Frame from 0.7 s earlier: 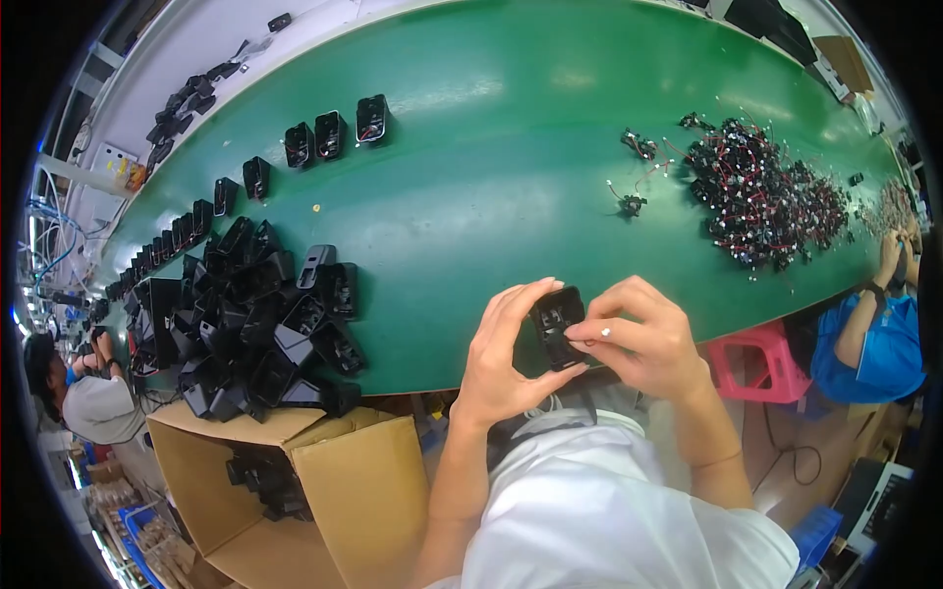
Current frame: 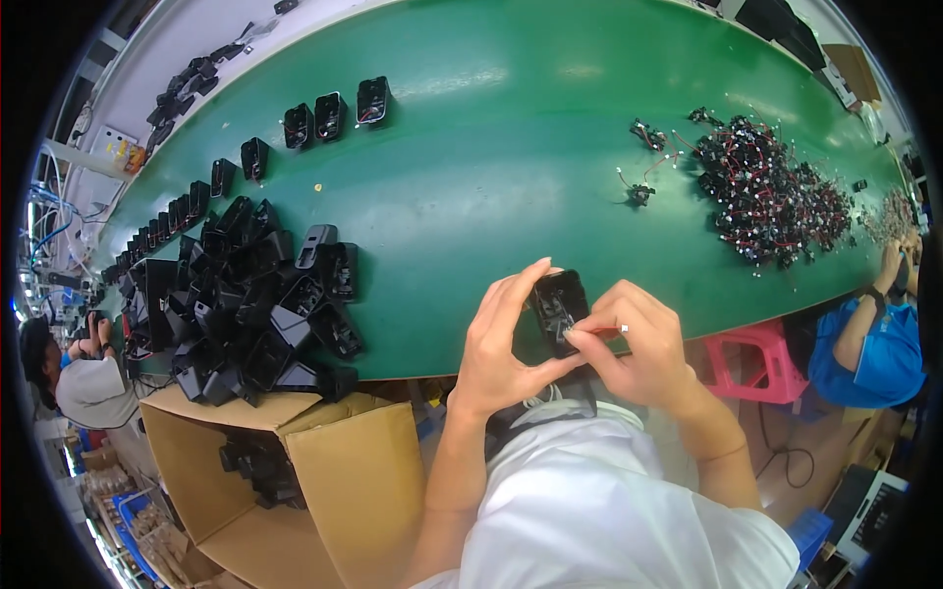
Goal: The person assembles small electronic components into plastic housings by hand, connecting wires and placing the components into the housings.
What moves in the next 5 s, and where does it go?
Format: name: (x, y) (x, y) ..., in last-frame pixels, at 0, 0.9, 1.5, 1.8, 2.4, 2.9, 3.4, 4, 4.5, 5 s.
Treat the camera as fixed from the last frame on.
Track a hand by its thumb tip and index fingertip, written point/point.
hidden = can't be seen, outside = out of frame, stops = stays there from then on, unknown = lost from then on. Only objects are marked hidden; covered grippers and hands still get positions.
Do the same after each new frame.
black plastic housing: (561, 312) (546, 338) (506, 323) (437, 111) (374, 96) stops
black plastic housing: (340, 272) (340, 272) (340, 272) (342, 269) (345, 261) (440, 254) (506, 258) (523, 292) (523, 299) (526, 321)
small wired electronic component: (641, 130) (641, 130) (641, 130) (641, 130) (638, 131) (637, 132) (586, 193) (531, 304) hidden hidden
left hand: (579, 348)/(548, 261) (595, 399)/(563, 274) (604, 348)/(536, 259) (396, 254)/(348, 237) (389, 280)/(358, 247) (471, 272)/(443, 232) (529, 297)/(482, 223) (548, 344)/(513, 240) (582, 348)/(534, 244) (601, 362)/(558, 257)
right hand: (571, 336)/(588, 331) (581, 367)/(572, 345) (588, 335)/(553, 310) (451, 143)/(464, 116) (495, 119)/(498, 92) (640, 133)/(640, 122) (598, 189)/(596, 174) (550, 309)/(557, 306) (577, 340)/(566, 292) (581, 317)/(587, 288)

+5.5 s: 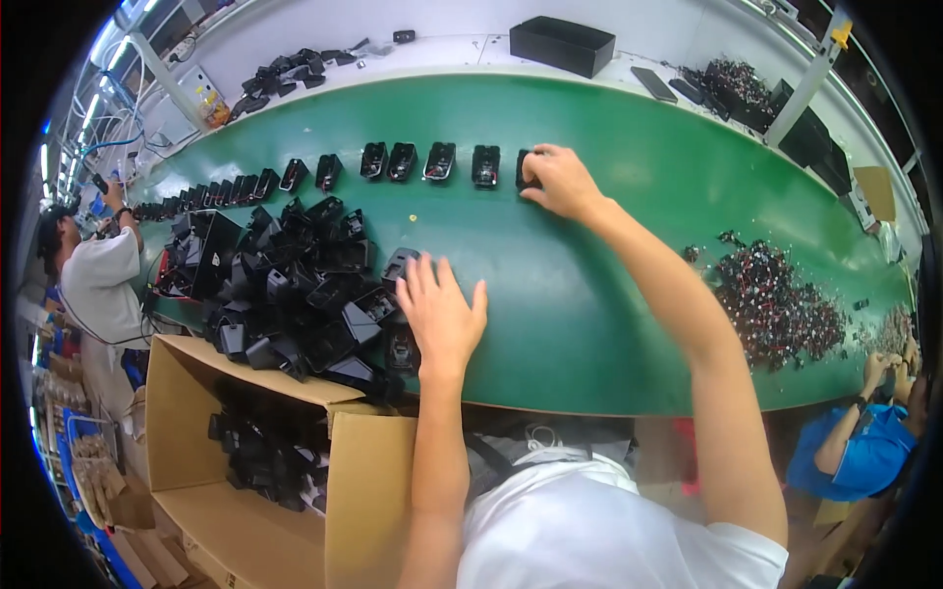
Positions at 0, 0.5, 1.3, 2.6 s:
black plastic housing: (399, 265) (401, 266) (562, 324) (581, 330)
small wired electronic component: (663, 300) (663, 300) (641, 301) (628, 317)
left hand: (475, 284)/(438, 259) (437, 297)/(404, 260) (571, 342)/(552, 290) (577, 354)/(576, 300)
right hand: (528, 189)/(535, 176) (629, 276)/(635, 249) (639, 318)/(643, 300) (641, 312)/(634, 299)

